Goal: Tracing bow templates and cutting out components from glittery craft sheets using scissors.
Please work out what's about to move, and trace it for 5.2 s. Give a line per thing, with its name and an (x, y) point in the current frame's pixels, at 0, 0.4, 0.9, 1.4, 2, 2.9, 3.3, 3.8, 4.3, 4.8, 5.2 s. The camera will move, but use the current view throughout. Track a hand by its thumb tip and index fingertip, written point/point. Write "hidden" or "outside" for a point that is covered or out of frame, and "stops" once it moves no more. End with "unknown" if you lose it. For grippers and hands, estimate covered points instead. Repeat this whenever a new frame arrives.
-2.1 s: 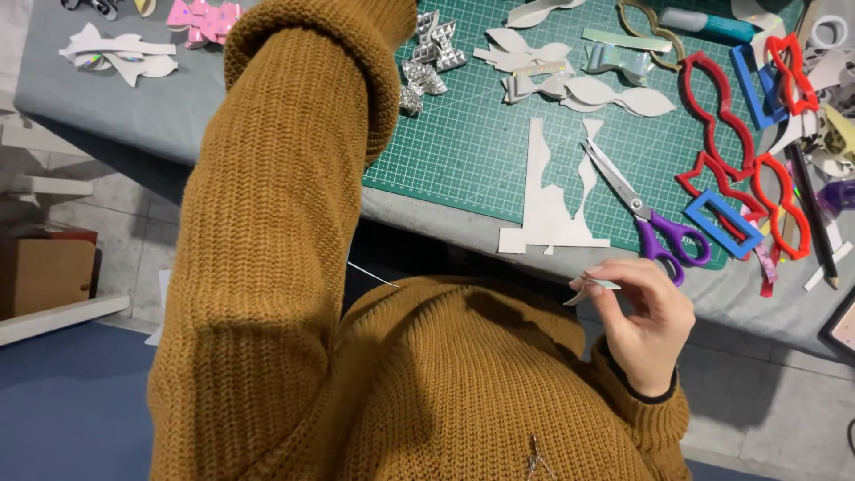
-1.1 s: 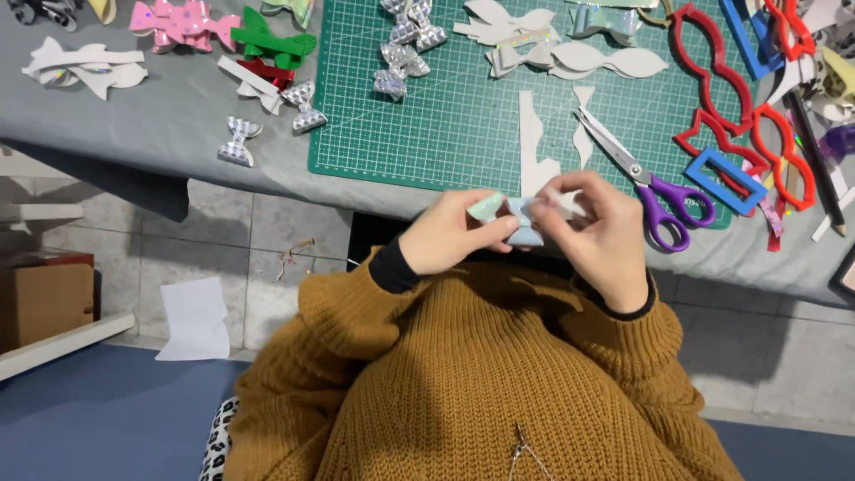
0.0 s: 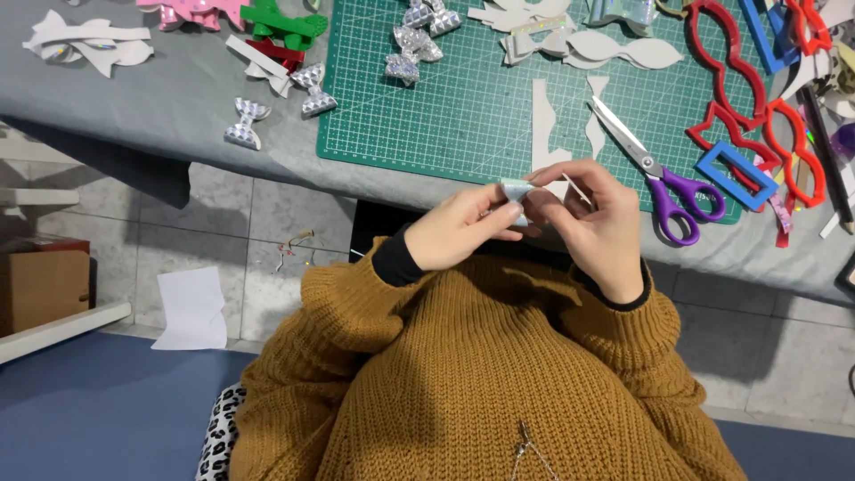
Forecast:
white bow tail piece with strip: (566, 188) (585, 193) (575, 180) (552, 190) (554, 196) (559, 197) (556, 195) (554, 187) (548, 202) (545, 198) (544, 191)
left hand: (516, 210)/(539, 198) (520, 201)/(528, 190) (505, 188)/(528, 182) (503, 192)/(527, 192) (511, 199)/(533, 193) (518, 204)/(536, 196) (518, 204)/(533, 196) (512, 194)/(531, 190) (504, 194)/(526, 202) stops
right hand: (539, 197)/(545, 180) (546, 189)/(558, 177) (594, 180)/(580, 178) (567, 186)/(577, 173) (564, 201)/(573, 181) (575, 198)/(601, 174) (562, 189)/(590, 167) (565, 196)/(587, 169) (564, 227)/(563, 214) (555, 205)/(567, 190) (559, 193)/(573, 188)

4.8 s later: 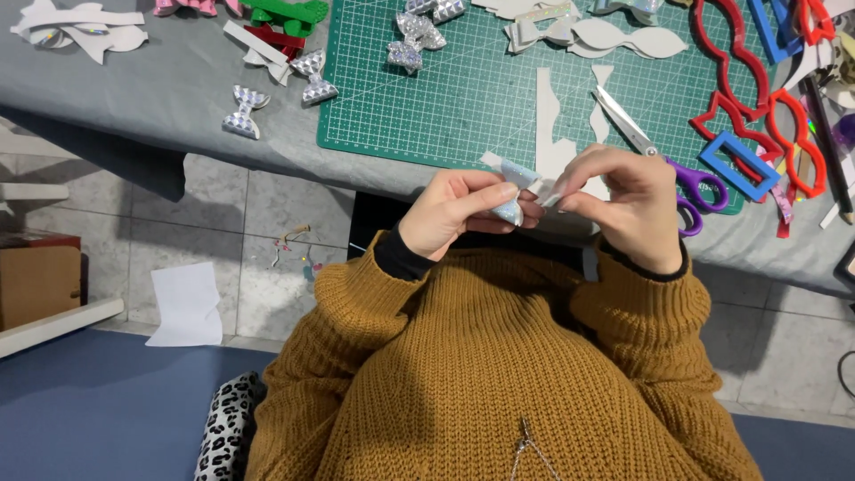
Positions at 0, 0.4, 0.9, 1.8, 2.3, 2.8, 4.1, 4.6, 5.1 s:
light blue iridescent bow: (514, 184) (517, 181) (523, 181) (533, 189) (535, 188) (538, 195) (845, 313) hidden hidden
left hand: (506, 188)/(528, 199) (509, 187)/(531, 196) (514, 192)/(533, 192) (522, 200)/(534, 190) (522, 202)/(533, 193) (524, 208)/(531, 194) (466, 260)/(479, 232) (449, 261)/(460, 240) (434, 227)/(445, 210)
right hand: (558, 201)/(570, 186) (562, 189)/(576, 183) (552, 191)/(564, 173) (561, 199)/(567, 183) (569, 198)/(578, 183) (561, 200)/(575, 179) (854, 337)/outside unknown

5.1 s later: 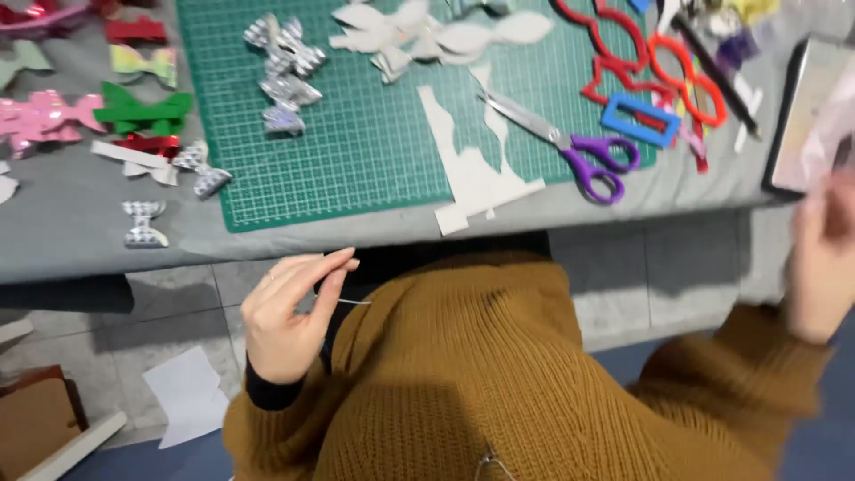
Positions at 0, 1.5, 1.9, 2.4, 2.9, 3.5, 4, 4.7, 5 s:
purple-handled scissors: (557, 138) (516, 225) (485, 263) (466, 277) (429, 253) (430, 252) (435, 246) (496, 200) (507, 177)
white craft sheet scrap with cutouts: (473, 179) (429, 198) (430, 200) (426, 188) (416, 194) (405, 203) (394, 200) (346, 237) (346, 237)
small narrow white strip: hidden hidden hidden hidden hidden hidden hidden (410, 237) (419, 203)
left hand: (340, 264)/(343, 245) (361, 214)/(382, 193) (377, 237)/(387, 206) (393, 222)/(393, 205) (396, 221)/(397, 210) (400, 225)/(401, 216) (399, 222)/(400, 210) (414, 254)/(414, 240) (407, 236)/(408, 222)

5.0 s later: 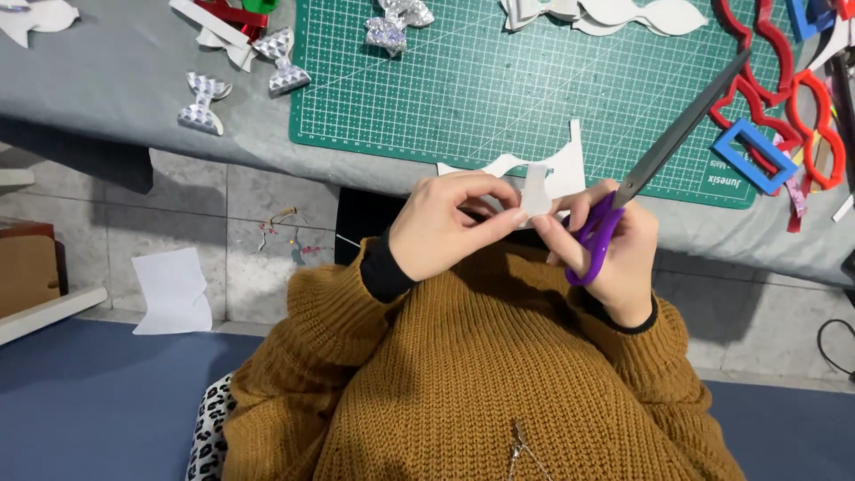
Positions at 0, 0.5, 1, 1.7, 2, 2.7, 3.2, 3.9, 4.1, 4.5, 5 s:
purple-handled scissors: (624, 194) (547, 234) (544, 219) (545, 220) (547, 221) (551, 222) (551, 222) (553, 220) (553, 220) (546, 222) (553, 219)
small narrow white strip: (534, 191) (540, 144) (551, 145) (554, 145) (555, 146) (558, 148) (555, 151) (556, 162) (556, 162) (543, 170) (550, 187)
left hand: (519, 218)/(517, 206) (523, 173)/(522, 166) (535, 173)/(536, 168) (535, 176)/(534, 170) (537, 176)/(536, 170) (540, 177)/(542, 172) (539, 173)/(538, 166) (544, 167)/(543, 162) (544, 167)/(543, 162) (540, 153)/(539, 140) (546, 165)/(546, 157)
right hand: (541, 221)/(576, 228) (518, 303)/(520, 269) (508, 285)/(521, 255) (508, 283)/(524, 258) (507, 282)/(527, 259) (509, 283)/(531, 261) (505, 282)/(531, 264) (509, 278)/(533, 260) (506, 275)/(533, 260) (503, 276)/(529, 263) (510, 277)/(531, 255)

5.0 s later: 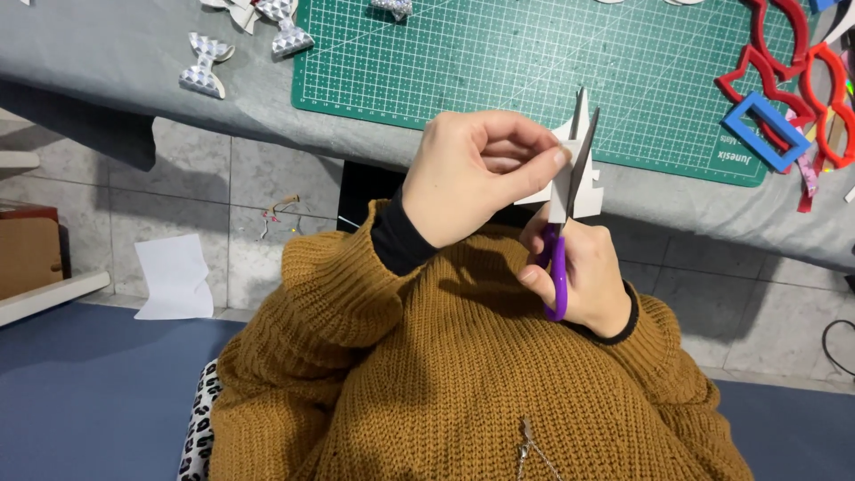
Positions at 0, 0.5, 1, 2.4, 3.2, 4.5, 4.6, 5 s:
purple-handled scissors: (562, 214) (561, 213) (518, 218) (575, 191) (526, 218) (531, 218) stops
small narrow white strip: (561, 179) (555, 189) (506, 204) (520, 138) (522, 130) (528, 131) stops
left hand: (558, 156)/(557, 148) (553, 163)/(552, 157) (501, 181)/(501, 178) (510, 178)/(511, 169) (510, 167)/(512, 159) (515, 171)/(517, 159) stops
right hand: (517, 273)/(538, 251) (511, 271)/(537, 252) (482, 273)/(508, 258) (517, 237)/(527, 225) (485, 280)/(506, 253) (485, 274)/(513, 257) stops

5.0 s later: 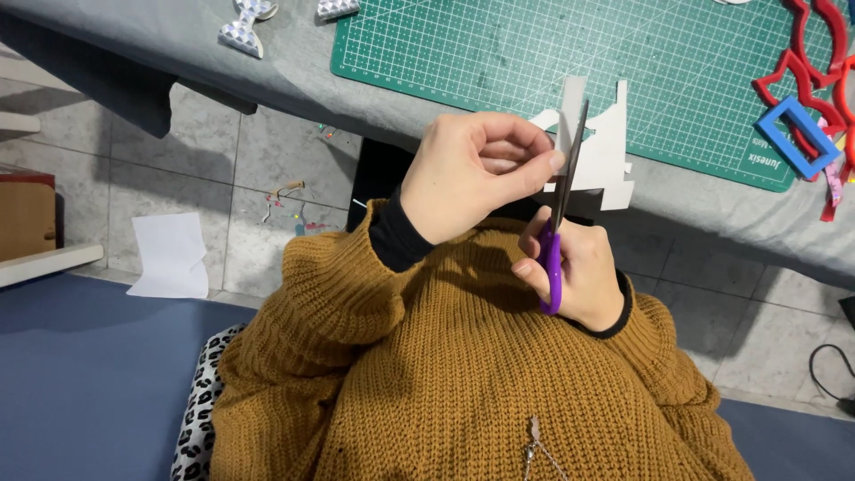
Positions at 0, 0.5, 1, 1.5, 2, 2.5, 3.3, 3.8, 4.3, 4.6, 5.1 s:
purple-handled scissors: (558, 211) (564, 206) (563, 209) (562, 208) (569, 203) (567, 206) (566, 207) (590, 246) (710, 109) (716, 93) (716, 93)
small narrow white strip: (569, 122) (571, 140) (570, 141) (566, 144) (570, 164) (564, 168) (563, 188) (463, 207) (547, 189) (644, 148) hidden
left hand: (554, 161)/(551, 153) (559, 158)/(557, 147) (558, 159)/(555, 151) (560, 137)/(556, 128) (564, 155)/(564, 146) (563, 147)/(561, 137) (562, 158)/(561, 150) (466, 213)/(461, 203) (536, 185)/(532, 169) (607, 159)/(609, 141) (526, 163)/(534, 146)
right hand: (509, 264)/(535, 254) (514, 266)/(536, 245) (510, 262)/(540, 250) (510, 263)/(538, 253) (516, 262)/(541, 243) (512, 259)/(541, 251) (513, 258)/(540, 246) (574, 326)/(567, 282) (720, 169)/(748, 112) (668, 171)/(686, 121) outside

